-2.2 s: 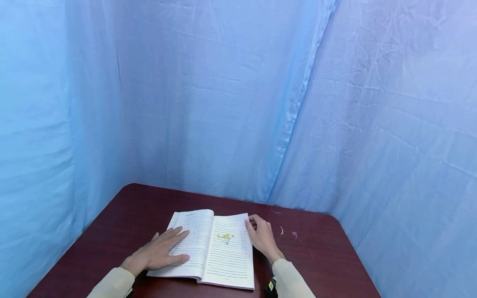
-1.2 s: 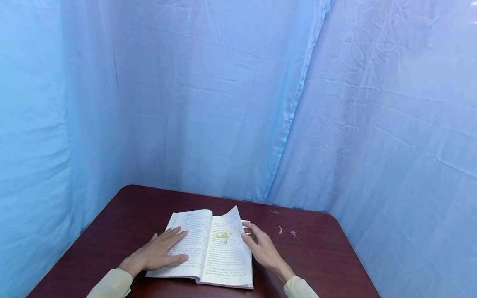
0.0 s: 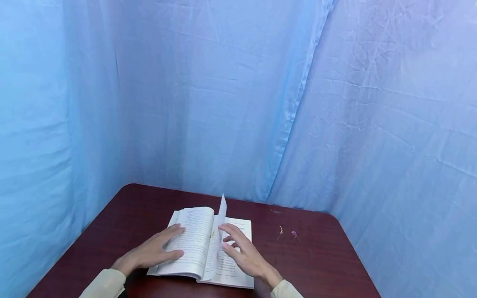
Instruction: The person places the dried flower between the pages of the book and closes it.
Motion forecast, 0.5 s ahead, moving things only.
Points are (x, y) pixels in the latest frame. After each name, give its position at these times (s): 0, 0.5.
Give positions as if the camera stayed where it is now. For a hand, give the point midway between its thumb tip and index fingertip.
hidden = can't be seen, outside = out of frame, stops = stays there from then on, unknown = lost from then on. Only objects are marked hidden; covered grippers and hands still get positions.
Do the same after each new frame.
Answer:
left hand: (189, 238) (182, 210)
right hand: (225, 233) (211, 243)

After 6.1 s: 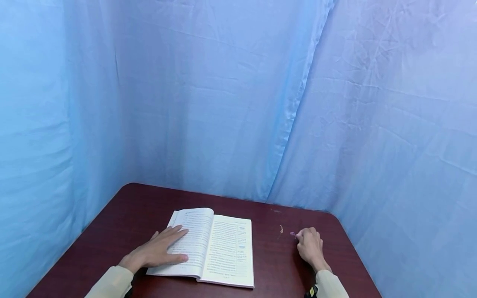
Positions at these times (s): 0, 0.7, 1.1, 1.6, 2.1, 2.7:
purple dried flower: (294, 234) (293, 234) (293, 233) (294, 232) (272, 229) (240, 236)
right hand: (301, 236) (302, 238) (302, 242) (302, 239) (281, 234) (253, 240)

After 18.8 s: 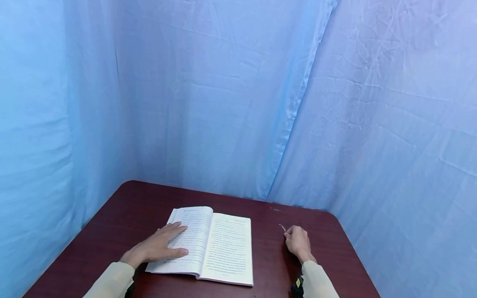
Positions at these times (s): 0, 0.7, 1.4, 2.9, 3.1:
thin pale dried sprig: (283, 228) (279, 232) (281, 232) (255, 230) (252, 232)
right hand: (289, 233) (290, 238) (291, 238) (267, 233) (263, 234)

